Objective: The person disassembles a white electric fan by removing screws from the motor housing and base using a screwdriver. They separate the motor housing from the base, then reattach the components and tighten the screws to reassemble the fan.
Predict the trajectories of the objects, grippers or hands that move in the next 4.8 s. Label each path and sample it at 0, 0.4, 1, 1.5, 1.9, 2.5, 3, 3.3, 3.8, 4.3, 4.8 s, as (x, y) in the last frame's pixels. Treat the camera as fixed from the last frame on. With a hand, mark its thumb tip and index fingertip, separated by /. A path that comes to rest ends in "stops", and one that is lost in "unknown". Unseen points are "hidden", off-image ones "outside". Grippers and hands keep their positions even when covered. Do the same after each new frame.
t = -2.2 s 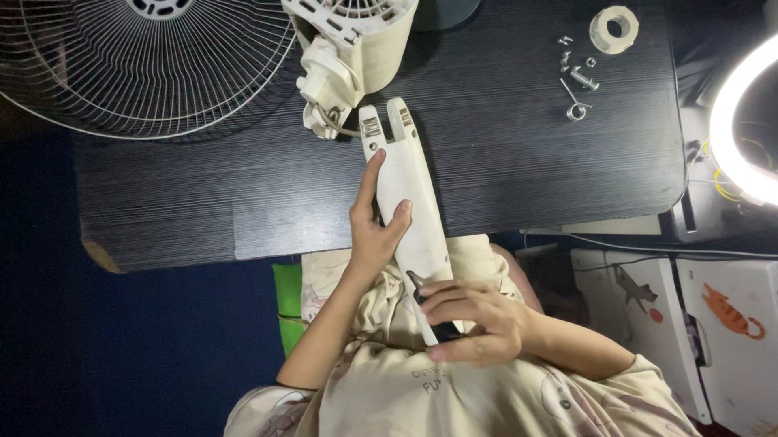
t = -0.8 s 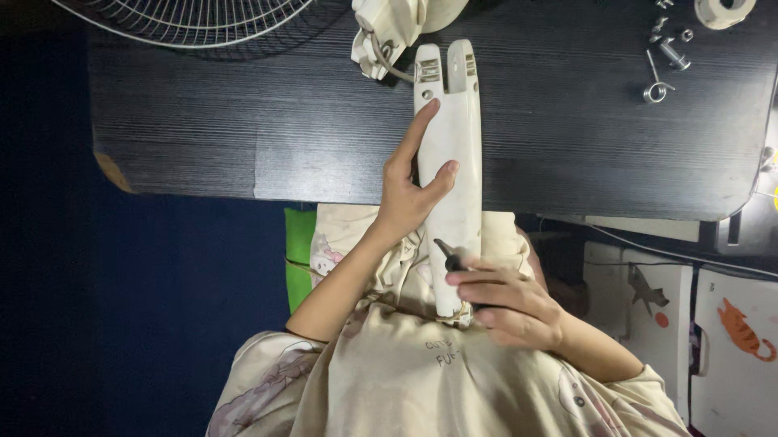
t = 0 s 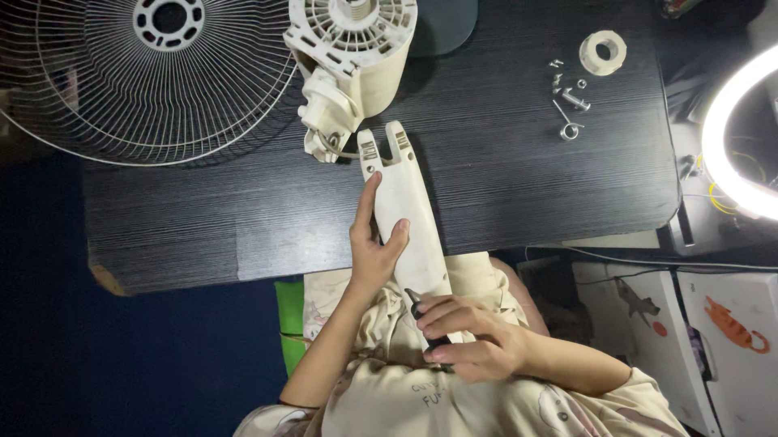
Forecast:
black-handled screwdriver: (432, 328) (438, 333) (429, 323) (425, 326) (425, 336) (601, 45) (574, 56) (570, 55) (558, 61) (498, 186) (489, 178)
small silver screw: (556, 63) (556, 63) (556, 63) (556, 63) (556, 63) (556, 63) (546, 63) (541, 63) (532, 63) (438, 182) (430, 184)
left hand: (405, 221)/(377, 174) (404, 222)/(377, 175) (402, 219)/(376, 173) (403, 219)/(376, 172) (406, 220)/(379, 173) (423, 239)/(372, 168) (423, 241)/(394, 175) (421, 236)/(398, 179) (418, 238)/(406, 188) (423, 243)/(406, 190) (424, 244)/(410, 192)
right hand: (440, 348)/(441, 349) (434, 367)/(425, 361) (436, 348)/(419, 343) (425, 349)/(429, 343) (456, 384)/(450, 370) (583, 46)/(585, 35) (551, 64)/(559, 57) (549, 61)/(558, 56) (539, 64)/(537, 55) (444, 189)/(448, 155) (434, 188)/(439, 150)

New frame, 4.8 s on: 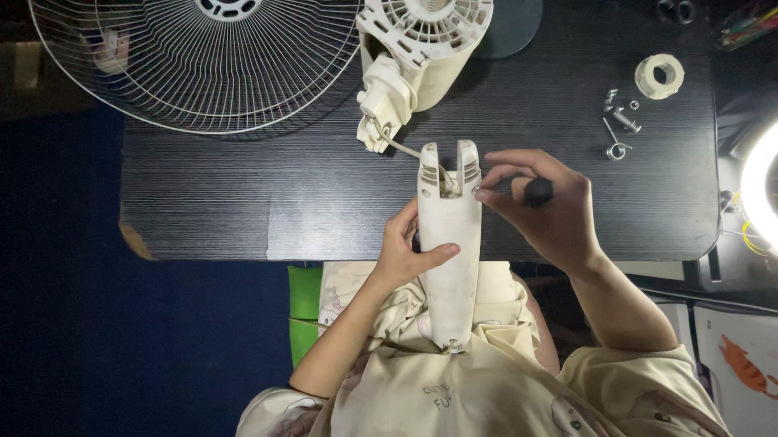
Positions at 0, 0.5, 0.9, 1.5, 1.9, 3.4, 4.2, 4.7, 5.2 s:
black-handled screwdriver: (539, 192) (581, 222) (538, 229) (520, 239) (507, 237) (505, 227) stops
right hand: (480, 194)/(491, 158) (580, 193)/(578, 203) (637, 291)/(595, 295) (566, 303)/(525, 263) (502, 275)/(499, 252) (485, 263)/(511, 273) (475, 280)/(498, 275) (481, 268)/(501, 265) (494, 260)/(518, 258)

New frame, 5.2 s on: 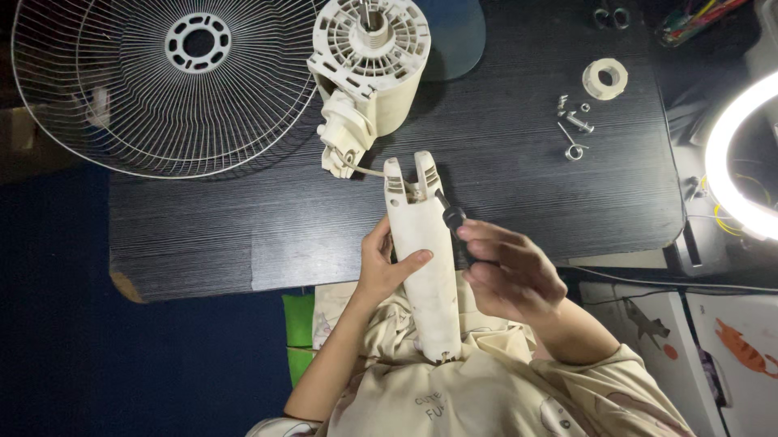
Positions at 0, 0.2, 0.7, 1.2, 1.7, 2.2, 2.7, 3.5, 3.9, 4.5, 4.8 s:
black-handled screwdriver: (462, 233) (467, 230) (465, 231) (468, 233) (473, 227) (469, 235) (469, 233) (596, 74) (586, 84) (496, 190) (473, 207)
small silver screw: (563, 100) (563, 100) (563, 100) (563, 100) (563, 100) (563, 100) (563, 100) (563, 100) (559, 104) (431, 185) (390, 209)
left hand: (431, 254)/(416, 212) (430, 254)/(417, 212) (429, 253)/(417, 212) (431, 255)/(419, 212) (432, 256)/(419, 212) (434, 255)/(417, 210) (434, 255)/(419, 210) (433, 256)/(421, 210) (436, 257)/(423, 211) (442, 245)/(413, 198) (438, 244)/(408, 196)
right hand: (460, 268)/(478, 263) (455, 260)/(477, 261) (449, 264)/(486, 249) (482, 261)/(488, 257) (477, 254)/(503, 259) (455, 261)/(494, 251) (463, 257)/(495, 249) (574, 79)/(588, 73) (565, 91)/(581, 90) (461, 179)/(467, 176) (413, 213)/(410, 199)

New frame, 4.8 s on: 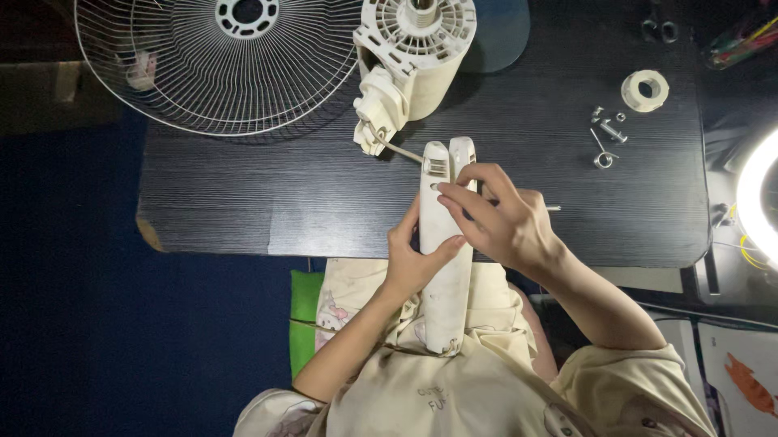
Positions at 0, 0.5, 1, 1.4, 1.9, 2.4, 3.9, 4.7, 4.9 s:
black-handled screwdriver: (504, 204) (509, 207) (503, 248) (507, 227) (496, 248) (490, 245) (478, 234) (470, 224) (470, 223)
left hand: (461, 238)/(437, 187) (462, 241)/(438, 187) (460, 244)/(438, 192) (463, 246)/(442, 194) (465, 246)/(445, 195) (464, 248)/(444, 196) (468, 250)/(448, 197) (467, 246)/(441, 191) (465, 245)/(438, 190)
right hand: (443, 202)/(443, 188) (439, 200)/(436, 181) (461, 234)/(484, 221) (495, 230)/(509, 223) (507, 285)/(552, 284) (510, 270)/(541, 268) (488, 255)/(518, 260) (458, 252)/(476, 238) (501, 241)/(496, 236)

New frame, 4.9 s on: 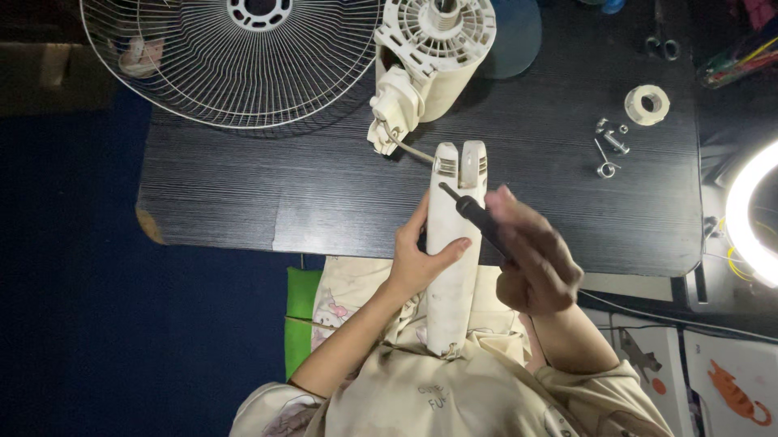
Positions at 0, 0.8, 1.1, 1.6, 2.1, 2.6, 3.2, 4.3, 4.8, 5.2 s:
right hand: (510, 237)/(505, 232) (474, 250)/(493, 248) (492, 246)/(503, 233) (483, 248)/(478, 249) (475, 241)/(475, 245) (474, 237)/(483, 228) (472, 241)/(474, 249) (473, 239)/(459, 241) (445, 240)/(467, 232) (457, 252)/(450, 250)

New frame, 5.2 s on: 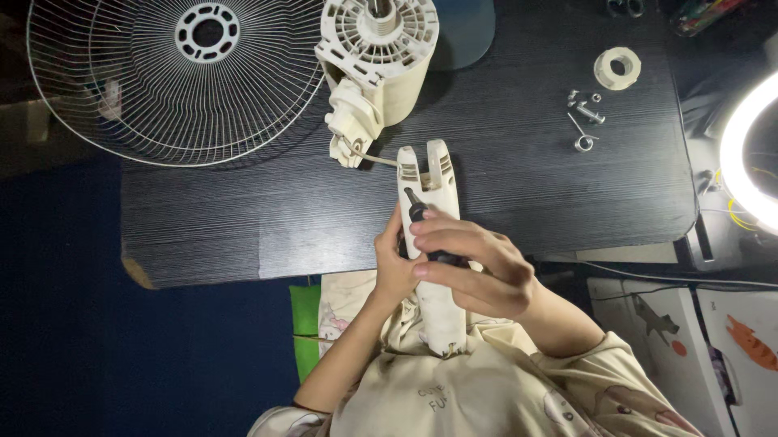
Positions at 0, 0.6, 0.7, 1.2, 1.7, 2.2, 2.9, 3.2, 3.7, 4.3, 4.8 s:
white fan control column: (435, 246) (438, 248) (439, 247) (406, 241) (312, 243) (245, 248) (227, 229) (232, 234) stops
black-handled screwdriver: (429, 227) (571, 211) (536, 159) (521, 145) stops
metal torsion spring: (583, 141) (583, 141) (583, 141) (583, 141) (583, 141) (590, 140) (476, 186) (378, 165) (357, 153) (357, 141) (353, 141)
left hand: (441, 242)/(415, 194) (448, 247)/(422, 196) (449, 245)/(423, 197) (403, 231)/(388, 199) (334, 257)/(307, 201) (308, 243)/(295, 192) (300, 234)/(277, 181) (317, 201)/(284, 152) (340, 158)/(331, 120) (349, 164)/(336, 123) (351, 171)/(346, 138)
right hand: (432, 258)/(420, 258) (522, 213)/(546, 185) (525, 156)/(549, 130) (490, 138)/(475, 116) (578, 154)/(583, 126) (581, 153)/(583, 133) (479, 183)/(480, 172) (389, 168)/(380, 144) (379, 162)/(364, 141) (378, 146)/(369, 137) (377, 145)/(360, 131)

